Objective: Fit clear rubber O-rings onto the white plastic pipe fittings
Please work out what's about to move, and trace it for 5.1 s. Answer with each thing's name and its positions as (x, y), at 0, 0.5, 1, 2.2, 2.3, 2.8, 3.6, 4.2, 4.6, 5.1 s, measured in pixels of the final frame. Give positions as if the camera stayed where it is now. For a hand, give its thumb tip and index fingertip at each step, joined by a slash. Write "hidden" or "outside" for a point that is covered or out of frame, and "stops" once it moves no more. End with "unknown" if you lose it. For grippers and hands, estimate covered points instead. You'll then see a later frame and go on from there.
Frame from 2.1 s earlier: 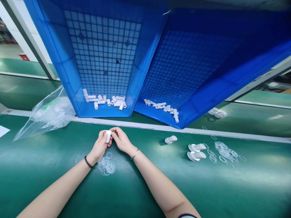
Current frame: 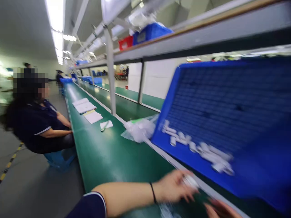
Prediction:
white plastic pipe fitting: (191, 182) (182, 171) (190, 185) (203, 199) (202, 199) (199, 194) outside outside outside outside
white plastic pipe fitting: (173, 141) (173, 141) (173, 141) (173, 141) (173, 141) (173, 141) (173, 141) (173, 138) (173, 154) (174, 173)
left hand: (198, 193)/(192, 176) (182, 172)/(181, 165) (189, 196)/(186, 179) (201, 193)/(194, 191) (201, 194)/(194, 192) (191, 185)/(190, 179) outside (178, 148)/(177, 146) (178, 157)/(174, 147) (179, 175)/(178, 170)

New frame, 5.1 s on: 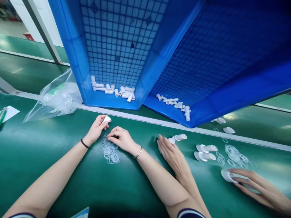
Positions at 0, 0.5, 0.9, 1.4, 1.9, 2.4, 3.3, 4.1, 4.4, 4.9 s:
white plastic pipe fitting: (106, 121) (113, 132) (115, 127) (114, 128) (110, 125) (115, 127) (110, 125) (114, 128) stops
short white plastic connector: hidden hidden hidden hidden hidden (118, 119) (112, 123) stops
left hand: (108, 121)/(108, 118) (116, 134)/(114, 131) (114, 128)/(114, 124) (112, 124)/(111, 125) (108, 119)/(112, 121) (114, 127)/(114, 121) (113, 128)/(113, 120) (112, 123)/(111, 123) (112, 122)/(111, 122) (110, 121)/(112, 124)
right hand: (108, 139)/(107, 138) (117, 128)/(115, 128) (117, 125)/(116, 125) (127, 122)/(127, 123) (169, 102)/(172, 101) (117, 122)/(116, 116) (117, 123)/(117, 124) (113, 123)/(113, 123) stops

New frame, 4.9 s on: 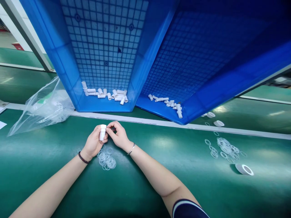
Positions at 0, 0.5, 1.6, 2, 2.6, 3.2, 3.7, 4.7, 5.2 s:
white plastic pipe fitting: (102, 133) (100, 131) (184, 141) stops
white plastic pipe fitting: (101, 96) (101, 96) (100, 97) (92, 118) (104, 128) (104, 127) (104, 127) (118, 142) (110, 133)
left hand: (102, 125)/(104, 129) (98, 124)/(99, 122) (101, 98)/(100, 98) (97, 118)/(89, 114) (109, 130)/(109, 124) (107, 128)/(106, 124) (104, 124)/(105, 123) (120, 145)/(124, 140) (113, 133)/(113, 129)
right hand: (107, 129)/(107, 129) (105, 134)/(105, 132) (153, 135)/(153, 133) (99, 141)/(99, 140) (111, 125)/(110, 126) (109, 123)/(108, 125) (107, 125)/(107, 125) unknown

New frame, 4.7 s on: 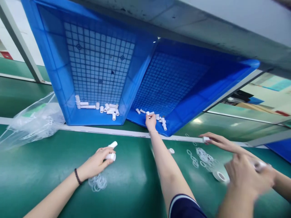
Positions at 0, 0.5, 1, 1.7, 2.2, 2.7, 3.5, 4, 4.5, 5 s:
white plastic pipe fitting: (110, 157) (102, 147) (98, 142) (98, 145) (101, 149) (103, 150) (104, 155) (104, 147) (104, 151) (105, 152)
short white plastic connector: hidden (115, 135) (103, 144) (101, 143) (103, 146) (106, 148) (107, 154) (105, 145) stops
clear rubber O-ring: hidden hidden hidden (100, 158) (105, 152) (108, 150) hidden hidden hidden hidden
left hand: (112, 160)/(116, 155) (105, 148)/(105, 143) (100, 141)/(99, 134) (101, 146)/(103, 138) (104, 156)/(106, 142) (107, 153)/(108, 144) (107, 158)/(106, 154) (106, 147)/(105, 144) stops

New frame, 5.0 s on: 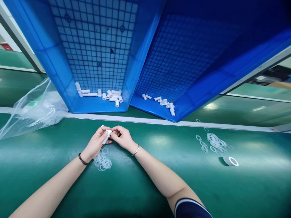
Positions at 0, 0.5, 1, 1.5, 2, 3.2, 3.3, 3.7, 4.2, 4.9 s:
white plastic pipe fitting: (106, 137) (105, 133) (151, 125) (168, 137) (168, 137) (168, 137) (168, 137) hidden hidden hidden
white plastic pipe fitting: (105, 127) (105, 129) (104, 131) (104, 132) (100, 128) (104, 132) (103, 132) (105, 132) (102, 132) (101, 135)
short white plastic connector: hidden hidden (172, 113) (172, 113) (172, 113) (172, 113) (172, 113) (172, 113) (149, 117) (101, 125)
left hand: (109, 131)/(109, 129) (104, 127)/(104, 128) (105, 134)/(108, 127) (106, 134)/(108, 130) (103, 127)/(102, 122) (103, 128)/(104, 129) (102, 128)/(104, 129) (105, 131)/(106, 132) (103, 127)/(105, 129) (101, 129)/(104, 127)
right hand: (110, 134)/(110, 132) (110, 137)/(111, 137) (152, 127)/(152, 126) (126, 135)/(126, 133) (111, 127)/(112, 125) (106, 130)/(105, 128) (106, 130)/(105, 128) (105, 135)/(105, 130) (169, 110)/(171, 108) (101, 130)/(101, 122)

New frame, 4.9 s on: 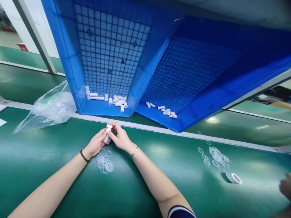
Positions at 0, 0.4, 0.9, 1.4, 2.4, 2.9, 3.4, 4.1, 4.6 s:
white plastic pipe fitting: (107, 136) (105, 134) (97, 126) (106, 134) (107, 135) (104, 129) (159, 133) (172, 147) (172, 147)
white plastic pipe fitting: (110, 101) (110, 101) (110, 101) (110, 101) (110, 101) (110, 101) (110, 101) (106, 109) (101, 127)
short white plastic connector: (110, 127) (107, 128) (98, 121) (109, 132) (109, 129) hidden hidden hidden hidden
left hand: (108, 131)/(111, 129) (106, 128)/(110, 126) (98, 122)/(99, 119) (111, 136)/(109, 131) (107, 128)/(108, 131) (102, 125)/(103, 127) (109, 113)/(110, 111) (106, 110)/(104, 109) (105, 129)/(105, 123)
right hand: (108, 132)/(108, 124) (108, 131)/(109, 127) (103, 148)/(103, 148) (112, 131)/(112, 132) (111, 130)/(110, 131) (107, 137)/(107, 135) (160, 135)/(159, 134) (111, 142)/(109, 142) (108, 133)/(107, 134)

